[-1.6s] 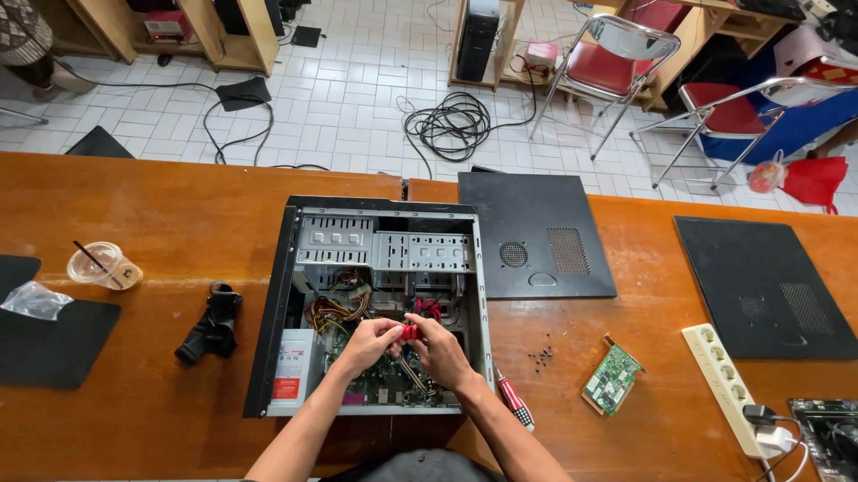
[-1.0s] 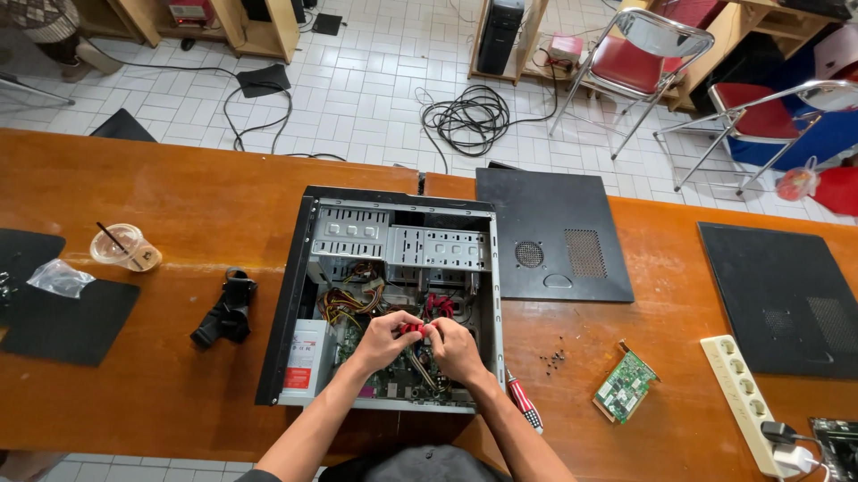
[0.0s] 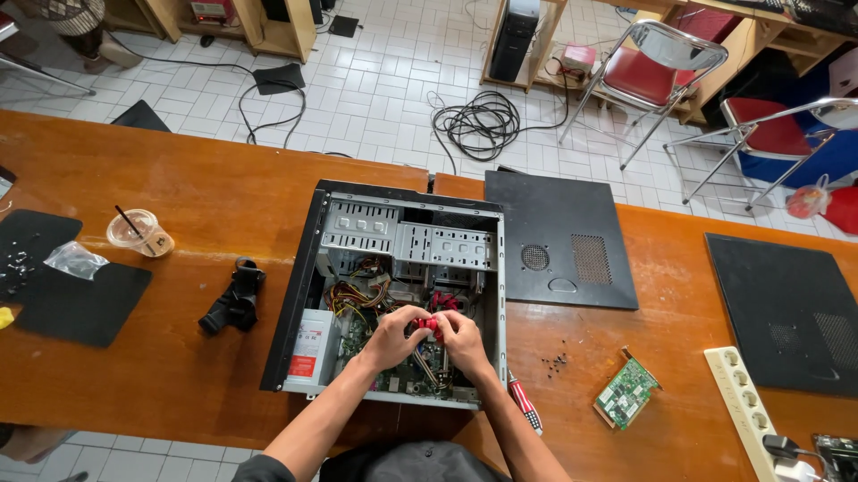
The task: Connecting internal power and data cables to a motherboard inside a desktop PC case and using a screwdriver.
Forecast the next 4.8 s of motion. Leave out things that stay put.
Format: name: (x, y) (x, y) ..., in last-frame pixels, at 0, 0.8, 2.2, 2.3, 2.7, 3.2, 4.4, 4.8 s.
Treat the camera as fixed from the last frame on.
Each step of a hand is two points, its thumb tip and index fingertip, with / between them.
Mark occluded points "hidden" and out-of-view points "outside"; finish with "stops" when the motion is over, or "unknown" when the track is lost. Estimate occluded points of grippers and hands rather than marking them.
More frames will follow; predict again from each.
left hand: (429, 328)/(431, 318) (425, 323)/(428, 313) (426, 325)/(430, 321) (427, 326)/(429, 321) (430, 331)/(431, 322) (428, 329)/(429, 313) (420, 316)/(426, 303) (417, 314)/(421, 306)
right hand: (437, 316)/(432, 325) (422, 326)/(429, 318) (426, 327)/(427, 318) (429, 324)/(430, 320) (436, 319)/(439, 332) (429, 325)/(431, 316) (435, 317)/(434, 318) (426, 320)/(425, 319)

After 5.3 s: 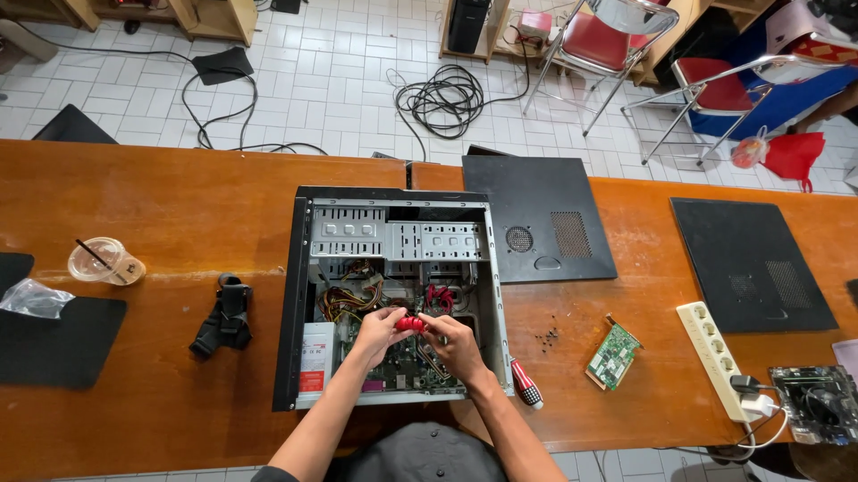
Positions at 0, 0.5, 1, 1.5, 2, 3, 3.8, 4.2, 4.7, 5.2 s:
coiled red SATA cable: (410, 324) (413, 324) (422, 323) (429, 326) (444, 322) (441, 315) (458, 332) hidden hidden hidden
left hand: (404, 308)/(404, 310) (411, 303)/(409, 306) (419, 310)/(421, 301) (427, 317)/(431, 309) (437, 328)/(449, 324) (443, 326)/(439, 325) (433, 320)/(433, 321) (436, 326)/(434, 328) stops
right hand: (423, 333)/(417, 314) (417, 332)/(427, 333) (429, 323)/(439, 338) (437, 319)/(445, 343) (449, 314)/(450, 341) (456, 310)/(448, 301) (466, 303)/(459, 312) (465, 300)/(471, 307) (465, 296)/(471, 300) (466, 303)/(474, 305)

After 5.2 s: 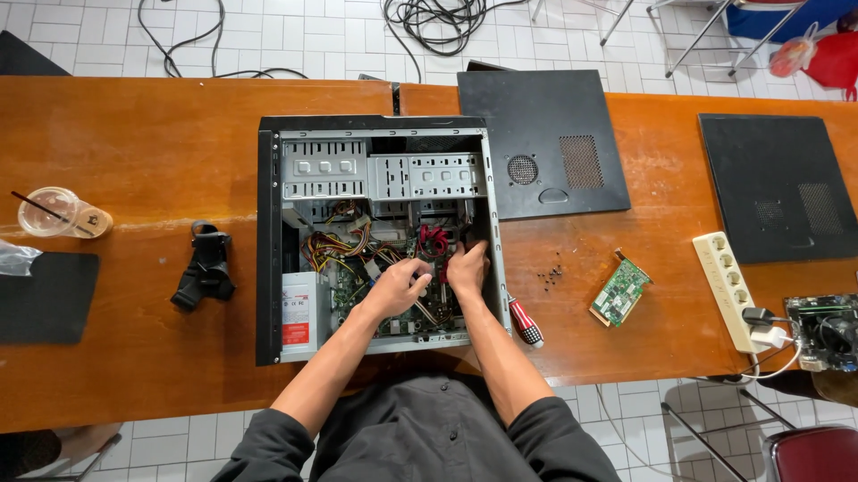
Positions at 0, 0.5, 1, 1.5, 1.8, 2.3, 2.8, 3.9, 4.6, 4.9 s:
left hand: (428, 275)/(428, 270) (428, 278)/(428, 275) (427, 277)/(427, 275) (427, 278)/(427, 276) (427, 279)/(427, 276) (428, 280)/(427, 276) (429, 286)/(428, 283) (438, 272)/(436, 266) (457, 271)/(455, 270) (443, 260)/(448, 258)
right hand: (462, 244)/(470, 246) (468, 241)/(470, 246) (468, 240)/(471, 244) (469, 240)/(471, 241) (468, 240)/(471, 241) (467, 240)/(470, 241) (468, 235)/(471, 236) (446, 323)/(451, 325) (453, 299)/(456, 293) (454, 271)/(462, 257)

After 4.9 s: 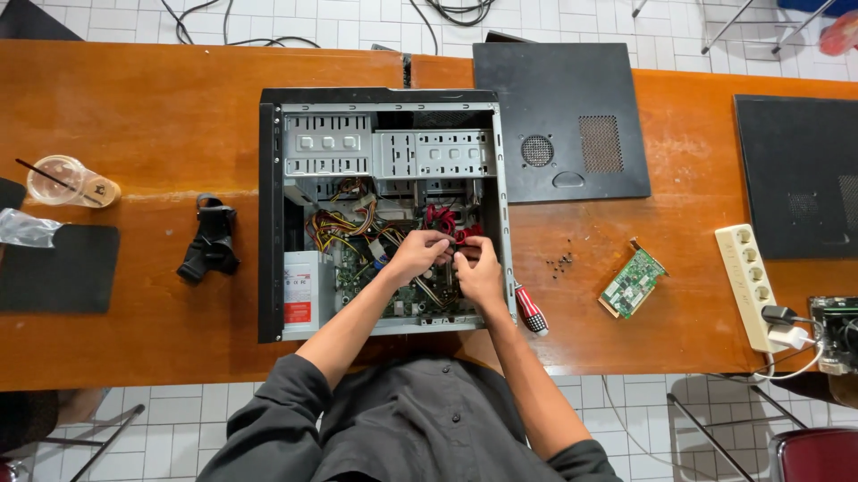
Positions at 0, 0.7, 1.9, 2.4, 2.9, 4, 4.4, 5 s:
left hand: (447, 242)/(453, 240) (437, 246)/(443, 240) (415, 241)/(425, 232) (421, 244)/(431, 232) (430, 234)/(425, 233) (419, 233)/(418, 227) (421, 233)/(419, 227) (414, 226)/(416, 225)
right hand: (457, 254)/(466, 240) (464, 238)/(463, 235) (458, 238)/(457, 236) (459, 249)/(460, 241) (450, 244)/(454, 239) (428, 231)/(439, 227) (431, 232)/(435, 227) (436, 232)/(441, 237)

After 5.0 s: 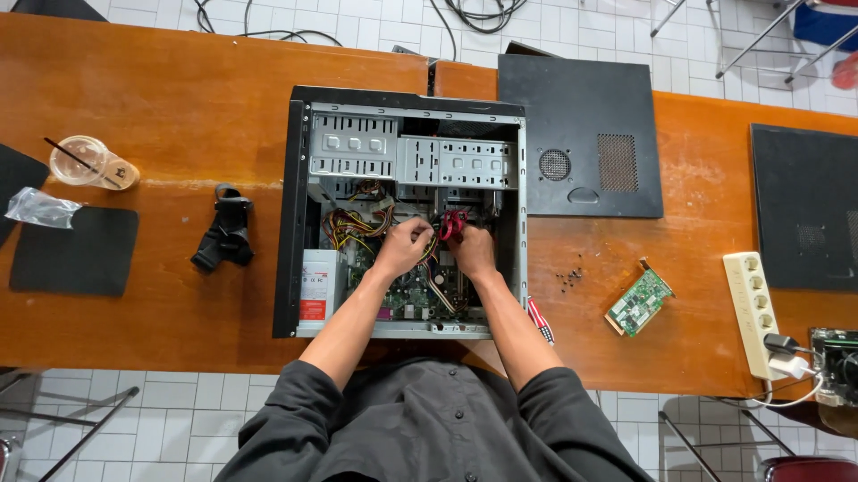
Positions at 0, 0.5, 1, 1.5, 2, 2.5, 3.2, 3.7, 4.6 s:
looped red SATA cable: (453, 224) (457, 226) (472, 245) (468, 241) (464, 236) (459, 230) (449, 231) stops
left hand: (431, 231)/(432, 230) (436, 233)/(439, 231) (467, 257)/(474, 225) (461, 227)/(469, 209) (463, 227)/(466, 220) (445, 237)/(446, 227) (402, 234)/(406, 233) stops
right hand: (451, 238)/(455, 243) (462, 257)/(465, 252) (463, 303)/(462, 300) (463, 302)/(463, 300) (462, 302)/(462, 300) (467, 273)/(470, 256) (460, 243)/(462, 221) (465, 241)/(464, 222) (455, 236)/(463, 227)

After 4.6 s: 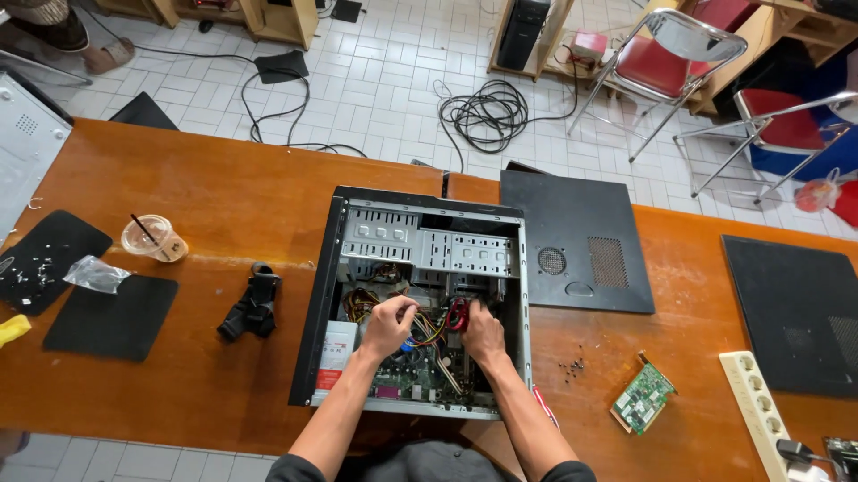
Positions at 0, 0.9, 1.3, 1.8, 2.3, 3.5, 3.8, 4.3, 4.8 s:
looped red SATA cable: (457, 316) (472, 314) (471, 312) (472, 312) (475, 312) (464, 308) (469, 312) (464, 317) (458, 315)
left hand: (415, 307)/(418, 306) (467, 324)/(466, 318) (460, 319)/(454, 306) (463, 321)/(460, 309) (460, 322)/(466, 310) (466, 330)/(469, 317) (460, 338)/(463, 324) (372, 305)/(370, 302) (350, 307)/(355, 304)
right hand: (464, 318)/(471, 310) (477, 321)/(478, 317) (479, 313)/(479, 315) (465, 323)/(480, 304) (470, 319)/(477, 308) (472, 303)/(476, 302) (472, 313)/(478, 309) (475, 329)/(479, 307) (479, 321)/(473, 303)

